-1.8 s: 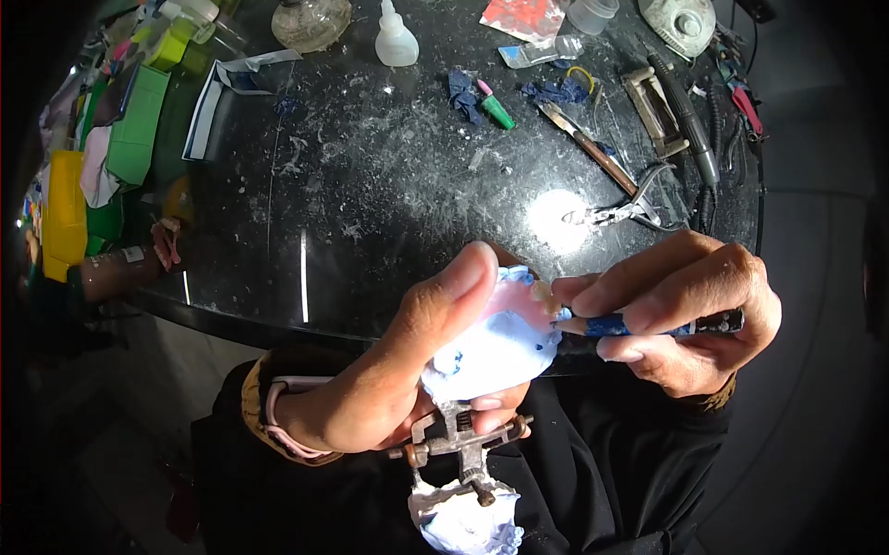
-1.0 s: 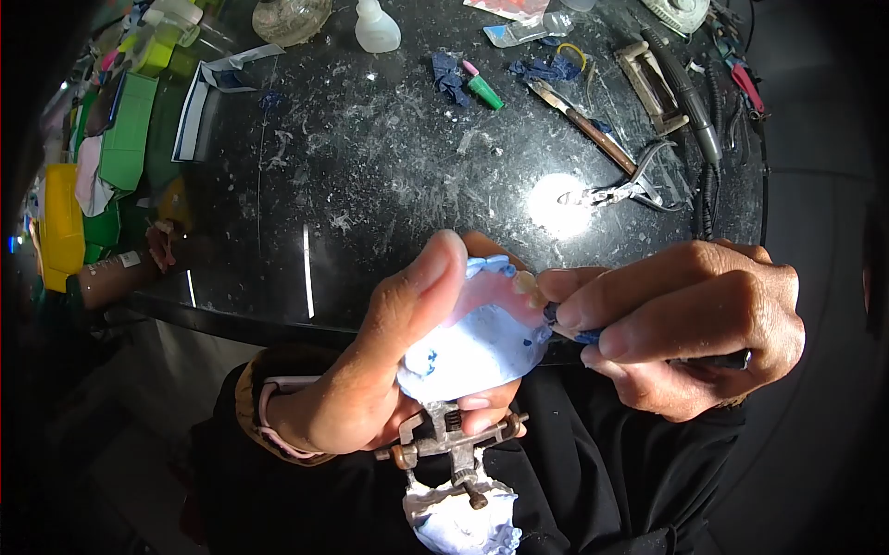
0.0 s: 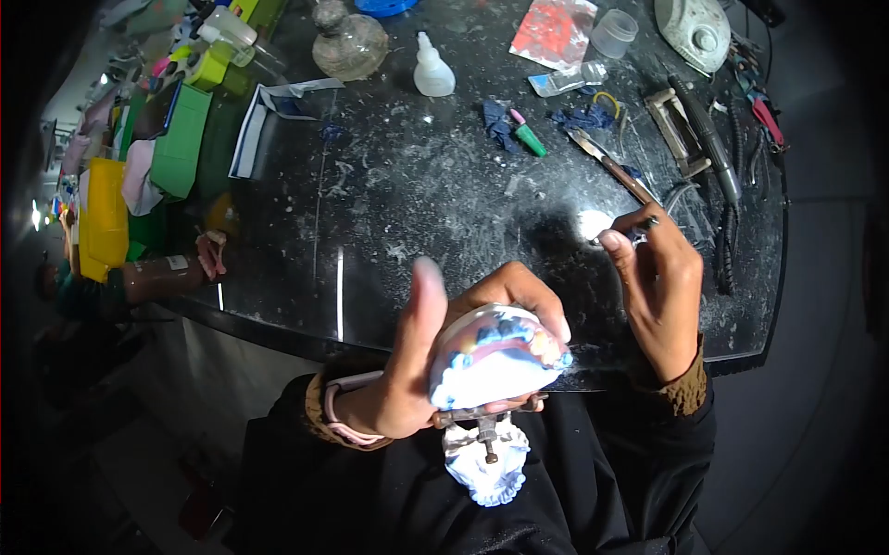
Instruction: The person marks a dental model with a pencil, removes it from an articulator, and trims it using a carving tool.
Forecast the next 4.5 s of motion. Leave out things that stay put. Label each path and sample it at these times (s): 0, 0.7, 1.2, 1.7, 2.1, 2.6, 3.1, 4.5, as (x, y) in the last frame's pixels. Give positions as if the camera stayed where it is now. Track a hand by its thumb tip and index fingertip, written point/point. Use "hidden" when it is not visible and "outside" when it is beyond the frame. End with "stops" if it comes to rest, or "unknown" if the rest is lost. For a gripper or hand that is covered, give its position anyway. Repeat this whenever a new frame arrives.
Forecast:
metal articulator with blue dental models: (490, 400) (478, 406) (493, 410) (502, 412) (501, 407) (503, 404) (507, 409) (511, 396)
short blue pencil: (625, 233) (636, 223) (614, 344) (576, 334) (567, 328) (567, 326) (574, 332) (563, 337)
left hand: (384, 244)/(551, 330) (415, 236)/(546, 319) (453, 240)/(554, 305) (459, 237)/(550, 298) (463, 237)/(547, 286) (471, 240)/(547, 283) (476, 250)/(548, 287) (413, 245)/(530, 257)
right hand: (603, 233)/(623, 239) (611, 221)/(621, 218) (589, 373)/(590, 336) (543, 348)/(538, 322) (543, 339)/(530, 318) (547, 345)/(540, 317) (549, 365)/(547, 328) (523, 380)/(545, 338)

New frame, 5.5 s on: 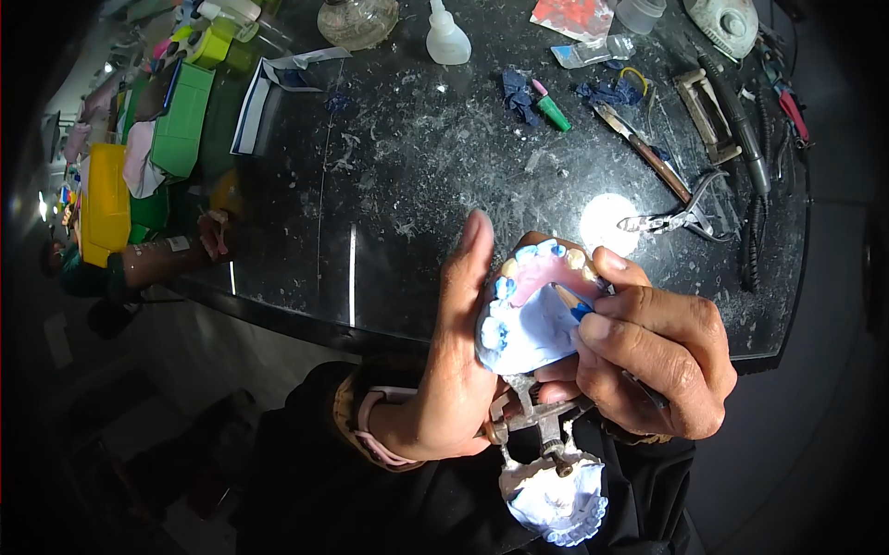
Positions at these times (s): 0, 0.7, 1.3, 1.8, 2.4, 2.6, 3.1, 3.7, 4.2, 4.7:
metal articulator with blue dental models: (535, 402) (557, 392) (542, 401) (540, 407) (544, 408) (533, 409) (496, 445) (513, 451) (553, 442) (548, 434)
short blue pencil: (600, 330) (738, 291) (638, 207) (609, 208) stops
left hand: (428, 227)/(565, 243) (466, 209)/(610, 272) (449, 219)/(598, 304) (442, 263)/(596, 310) (488, 302)/(575, 335) (501, 339)/(575, 348) (443, 491)/(551, 430) (508, 502)/(584, 407) (577, 500)/(588, 362) (557, 483)/(571, 347)
right hand: (553, 360)/(598, 326) (693, 283)/(733, 266) (644, 227)/(651, 201) (546, 370)/(591, 297) (549, 366)/(585, 319) (549, 379)/(588, 356) (518, 441)/(534, 456) (523, 438)/(546, 446) (551, 421)/(591, 411) (549, 406)/(585, 394)

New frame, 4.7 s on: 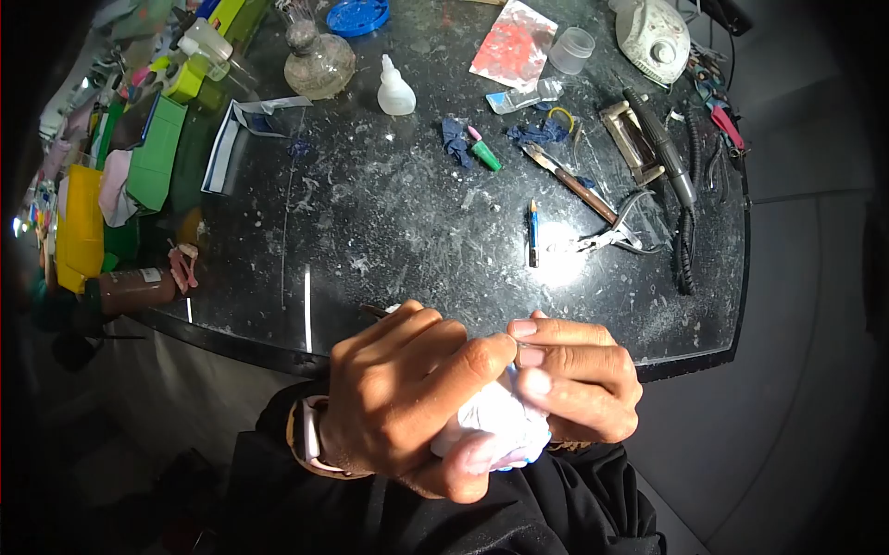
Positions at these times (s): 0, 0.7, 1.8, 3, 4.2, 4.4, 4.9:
metal articulator with blue dental models: (483, 409) (456, 389) (432, 470) (412, 300) (449, 401) (447, 408) (452, 413)
left hand: (496, 447)/(493, 340) (422, 389)/(480, 316) (430, 509)/(444, 453) (446, 386)/(379, 267) (478, 446)/(445, 378) (480, 458)/(439, 395) (468, 461)/(432, 398)
right hand: (485, 392)/(507, 372) (485, 367)/(484, 338) (457, 486)/(470, 451) (434, 364)/(459, 331) (567, 413)/(487, 367) (569, 411)/(483, 371) (579, 429)/(493, 385)

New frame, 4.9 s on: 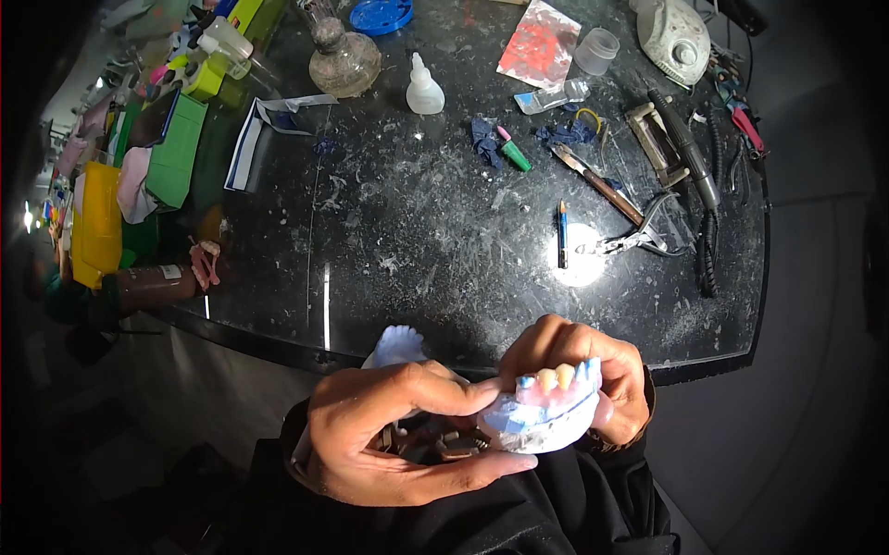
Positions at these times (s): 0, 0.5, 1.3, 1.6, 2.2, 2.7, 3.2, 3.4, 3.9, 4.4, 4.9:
metal articulator with blue dental models: (489, 413) (500, 387) (465, 309) (472, 308) (474, 305) (471, 302) (443, 309) (436, 311) (449, 315) (448, 315) (442, 313)
carving knife with wooden handle: (600, 186) (600, 186) (600, 186) (604, 178) (629, 146) (606, 188) (592, 195) (591, 204) (582, 200) (587, 202) (589, 202)
left hand: (500, 462)/(470, 398) (532, 455)/(573, 334) (487, 388)/(503, 326) (497, 387)/(516, 331) (509, 382)/(521, 333) (504, 377)/(516, 330) (441, 397)/(415, 316) (437, 414)/(425, 352) (434, 426)/(429, 385) (436, 425)/(429, 385) (433, 423)/(424, 380)
right hand: (615, 428)/(529, 385) (566, 432)/(519, 366) (620, 227)/(626, 215) (614, 191)/(618, 182) (610, 154)/(626, 127) (617, 213)/(617, 191) (592, 199)/(604, 190) (586, 204)/(598, 192) (581, 200)/(583, 187) stops

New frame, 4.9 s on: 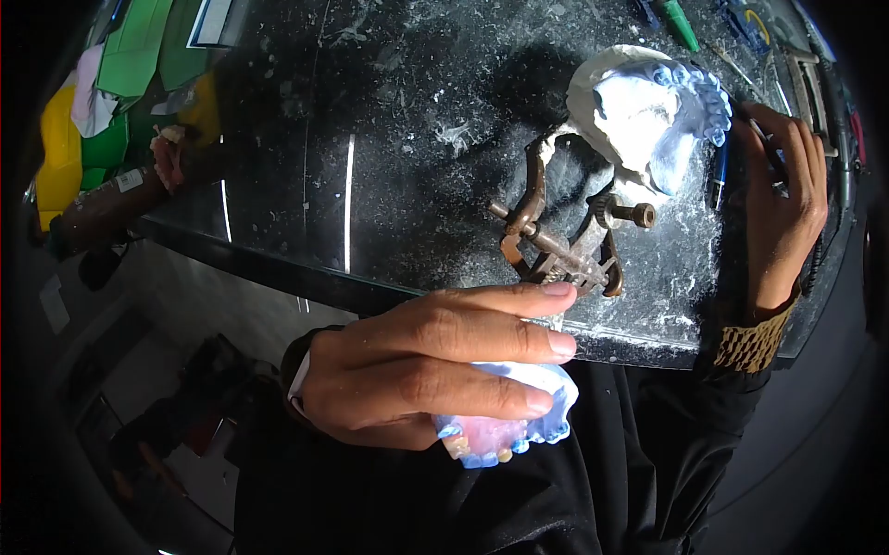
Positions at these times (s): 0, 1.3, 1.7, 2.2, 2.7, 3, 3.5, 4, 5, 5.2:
metal articulator with blue dental models: (558, 253) (559, 254) (559, 254) (562, 256) (565, 259) (565, 257) (537, 179) (524, 181) (488, 203) (489, 205)
short blue pencil: (721, 169) (721, 169) (721, 169) (721, 169) (721, 169) (721, 169) (721, 169) (768, 257) (596, 375) (596, 376)
left hand: (512, 449)/(521, 398) (505, 442)/(535, 400) (508, 442)/(534, 397) (513, 440)/(538, 402) (511, 434)/(541, 405) (502, 429)/(531, 403) (554, 349)/(579, 324) (570, 320)/(562, 306) (553, 300)/(561, 329) (562, 301)/(569, 325)
right hand: (746, 126)/(752, 109) (748, 129)/(757, 112) (747, 129)/(756, 113) (749, 130)/(756, 111) (748, 130)/(757, 111) (750, 131)/(757, 111) (764, 125)/(764, 96) (733, 234)/(751, 217) (542, 359)/(574, 344) (539, 364)/(570, 347)

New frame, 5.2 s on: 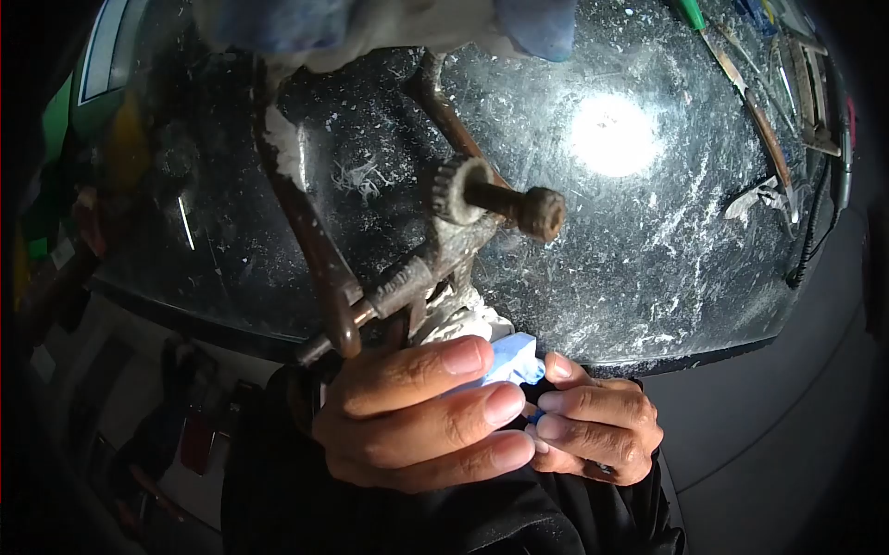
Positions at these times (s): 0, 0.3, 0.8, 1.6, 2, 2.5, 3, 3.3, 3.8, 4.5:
metal articulator with blue dental models: (424, 266) (424, 270) (423, 270) (393, 231) (387, 243) (409, 261) (413, 260) (417, 268) (444, 291) (450, 304)
short blue pencil: (567, 438) (567, 441) (565, 438) (700, 207) (681, 204) (706, 235) (744, 367) (598, 517) (569, 512) (568, 518)
left hand: (523, 382)/(531, 426) (513, 388)/(522, 431) (521, 380)/(521, 437) (488, 429)/(432, 465) (498, 435)/(442, 499) (537, 429)/(526, 489) (535, 434)/(510, 469) (513, 452)/(486, 481) (508, 467)/(462, 532) (504, 472)/(458, 539)
right hand: (504, 424)/(537, 417) (508, 424)/(539, 419) (511, 428)/(542, 419) (668, 254)/(684, 205) (658, 254)/(682, 200) (709, 269)/(730, 219) (721, 371)/(745, 340) (531, 547)/(573, 535) (491, 524)/(505, 519) (496, 524)/(507, 523)

